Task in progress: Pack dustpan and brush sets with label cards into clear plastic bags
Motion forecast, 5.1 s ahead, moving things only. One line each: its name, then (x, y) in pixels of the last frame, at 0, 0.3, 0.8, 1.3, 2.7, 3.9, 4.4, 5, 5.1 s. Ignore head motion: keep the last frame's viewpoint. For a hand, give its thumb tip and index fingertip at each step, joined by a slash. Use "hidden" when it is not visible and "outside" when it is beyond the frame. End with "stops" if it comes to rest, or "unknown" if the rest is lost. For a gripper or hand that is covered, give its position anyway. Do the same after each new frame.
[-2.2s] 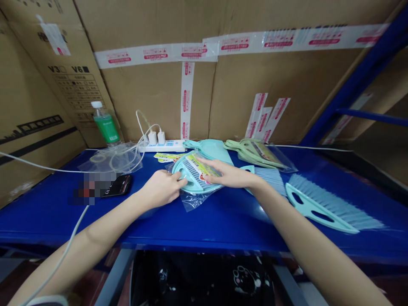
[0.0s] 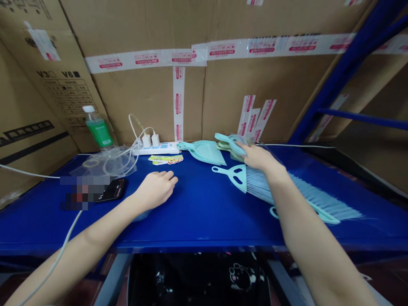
bagged light blue dustpan and brush set: (237, 144) (237, 144) (241, 144) (251, 151) stops
light blue dustpan: (208, 151) (208, 151) (208, 151) (208, 151) (204, 154) (191, 172) (196, 184) (201, 195) (201, 196)
light blue hand brush: (249, 179) (249, 179) (249, 179) (249, 179) (249, 179) (249, 185) (246, 184) (215, 194) (215, 193)
left hand: (172, 185)/(170, 186) (171, 186)/(170, 189) (170, 188)/(169, 189) (171, 189)/(169, 189) (171, 188)/(172, 187) (165, 179)/(172, 181) (168, 188)/(178, 189) (177, 196)/(186, 194) (177, 193)/(182, 191)
right hand: (240, 155)/(235, 142) (233, 151)/(234, 142) (236, 151)/(234, 142) (214, 166)/(214, 153) (215, 166)/(218, 170) (222, 174)/(224, 172) (223, 171)/(222, 172) (195, 179)/(195, 177) (192, 181)/(192, 179)

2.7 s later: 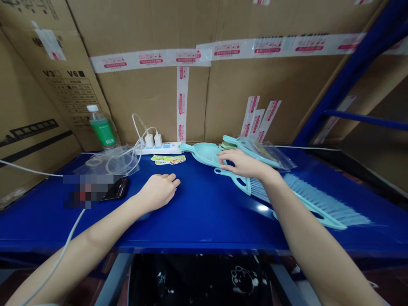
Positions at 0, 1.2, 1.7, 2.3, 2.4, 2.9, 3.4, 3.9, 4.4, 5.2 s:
light blue dustpan: (208, 154) (194, 173) (199, 185) (204, 196) (204, 196) (210, 200) stops
light blue hand brush: (252, 184) (253, 186) (251, 186) (220, 195) (219, 195) (214, 199) (212, 201) stops
left hand: (174, 188)/(174, 187) (168, 179)/(175, 181) (171, 188)/(181, 189) (180, 196)/(189, 195) (180, 194)/(185, 191) (167, 179)/(173, 177) (171, 177)/(180, 177) (179, 177)/(183, 183) (185, 180)/(185, 186) (186, 185)/(186, 187)
right hand: (218, 167)/(222, 171) (225, 174)/(227, 173) (226, 172)/(226, 173) (198, 180)/(198, 178) (196, 182)/(195, 179) (188, 187)/(187, 185) (185, 188)/(183, 185) (191, 196)/(184, 176) (187, 193)/(179, 177) unknown

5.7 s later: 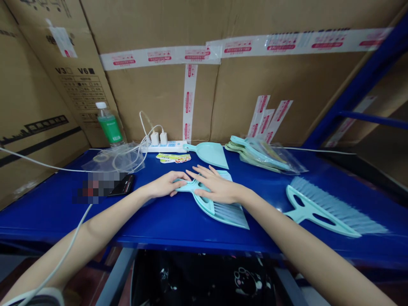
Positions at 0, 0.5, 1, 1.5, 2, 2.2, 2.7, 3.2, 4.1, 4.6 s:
light blue dustpan: (217, 199) (209, 199) (205, 200) stops
light blue hand brush: (215, 199) (205, 197) (200, 197) stops
yellow label card: (173, 158) (173, 158) (173, 158) (175, 157) (176, 157) (177, 159) (200, 172) (212, 183) (217, 197) (217, 199)
left hand: (191, 183)/(190, 185) (180, 182)/(181, 187) (175, 173)/(175, 181) (181, 163)/(184, 166) (182, 163)/(184, 165) (182, 165)/(185, 165) (194, 178)/(200, 177) (211, 203)/(219, 208) (205, 215)/(216, 226) (204, 216)/(211, 228)
right hand: (191, 193)/(185, 173) (199, 182)/(194, 170) (206, 176)/(197, 172) (212, 174)/(196, 172) (213, 174)/(195, 172) (210, 172)/(196, 172) (210, 168)/(202, 169) (209, 169)/(200, 170) (208, 174)/(209, 176) (209, 175)/(210, 178)

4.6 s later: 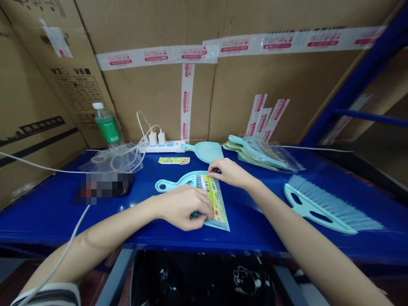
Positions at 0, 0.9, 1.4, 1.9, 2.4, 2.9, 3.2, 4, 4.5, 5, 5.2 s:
light blue hand brush: (198, 185) (198, 185) (199, 184) (201, 184) (201, 188) (201, 188) (201, 188) (201, 188) (201, 188) (202, 192) (204, 192)
clear plastic bag: hidden hidden hidden hidden hidden hidden hidden (119, 160) (123, 159) (131, 165) (137, 170)
left hand: (202, 216)/(209, 228) (212, 231)/(211, 226) (213, 224)/(211, 219) (216, 220)/(217, 214) (216, 220)/(213, 214) (218, 222)/(215, 213) (207, 191)/(200, 192) (159, 165)/(157, 165) (149, 170)/(150, 165) (159, 187)/(164, 181) (161, 192)/(169, 186)
right hand: (207, 175)/(209, 177) (208, 175)/(209, 177) (210, 173)/(210, 175) (209, 172)/(210, 175) (209, 172)/(211, 174) (209, 170)/(212, 174) (211, 169)/(210, 170) (211, 169)/(207, 171) (211, 169)/(205, 170) (213, 168)/(208, 173) (215, 168)/(210, 173)

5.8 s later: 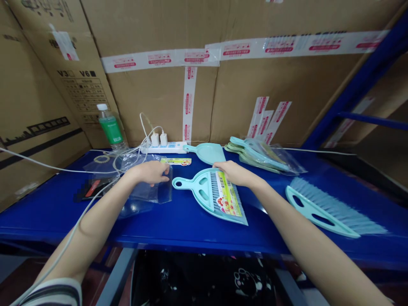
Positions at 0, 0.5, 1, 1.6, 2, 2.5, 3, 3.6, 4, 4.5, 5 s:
clear plastic bag: (148, 181) (151, 187) (160, 190) (165, 190) (167, 187) (168, 183) (167, 185) (168, 188) stops
left hand: (167, 180)/(166, 177) (168, 195)/(174, 177) (177, 189)/(179, 172) (175, 181)/(178, 171) (175, 176)/(176, 169) (177, 176)/(179, 161) (175, 176)/(180, 163) (176, 175)/(182, 161) (179, 174)/(185, 162) (183, 174)/(190, 165) (181, 170)/(186, 162)
right hand: (223, 173)/(213, 177) (224, 173)/(215, 175) (230, 170)/(221, 173) (229, 170)/(221, 173) (230, 170)/(222, 174) (231, 171)/(222, 175) (231, 171)/(222, 175) (229, 169)/(222, 174) (224, 169)/(218, 176) (226, 168)/(218, 174) (220, 172)/(215, 178)

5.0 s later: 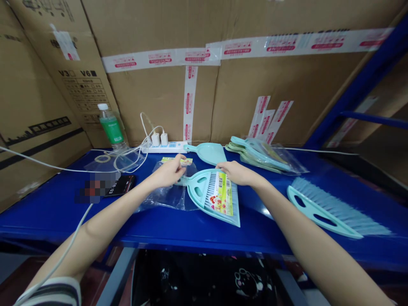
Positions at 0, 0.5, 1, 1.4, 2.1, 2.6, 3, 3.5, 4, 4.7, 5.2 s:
light blue dustpan: (213, 195) (214, 195) (213, 195) (207, 196) (202, 197) (200, 197) (197, 193) (193, 188) stops
light blue hand brush: (207, 190) (208, 190) (207, 191) (202, 192) (197, 193) (195, 192) (192, 188) (188, 184) (184, 184) (184, 184) (185, 178)
yellow label card: (222, 194) (223, 193) (223, 195) (217, 195) (211, 197) (208, 197) (205, 193) (200, 188) (195, 188) stops
clear plastic bag: (171, 190) (167, 186) (176, 190) (181, 193) (185, 196) (188, 196) (190, 195) (193, 192) stops
left hand: (182, 169)/(186, 162) (158, 169)/(159, 161) (161, 169)/(167, 166) (165, 171)/(172, 164) (164, 176)/(174, 164) (164, 172)/(172, 165) (163, 171)/(170, 165) (159, 170)/(166, 164) (156, 167)/(162, 162) (168, 167)/(172, 164) (196, 194)/(197, 192)
right hand: (221, 172)/(216, 178) (222, 170)/(216, 177) (221, 170)/(215, 177) (217, 172)/(213, 179) (214, 173)/(210, 173) (209, 173)/(207, 171) (210, 167)/(210, 170) (211, 176)/(206, 166) (217, 186)/(206, 168) (220, 182)/(212, 176) (217, 177)/(215, 177)

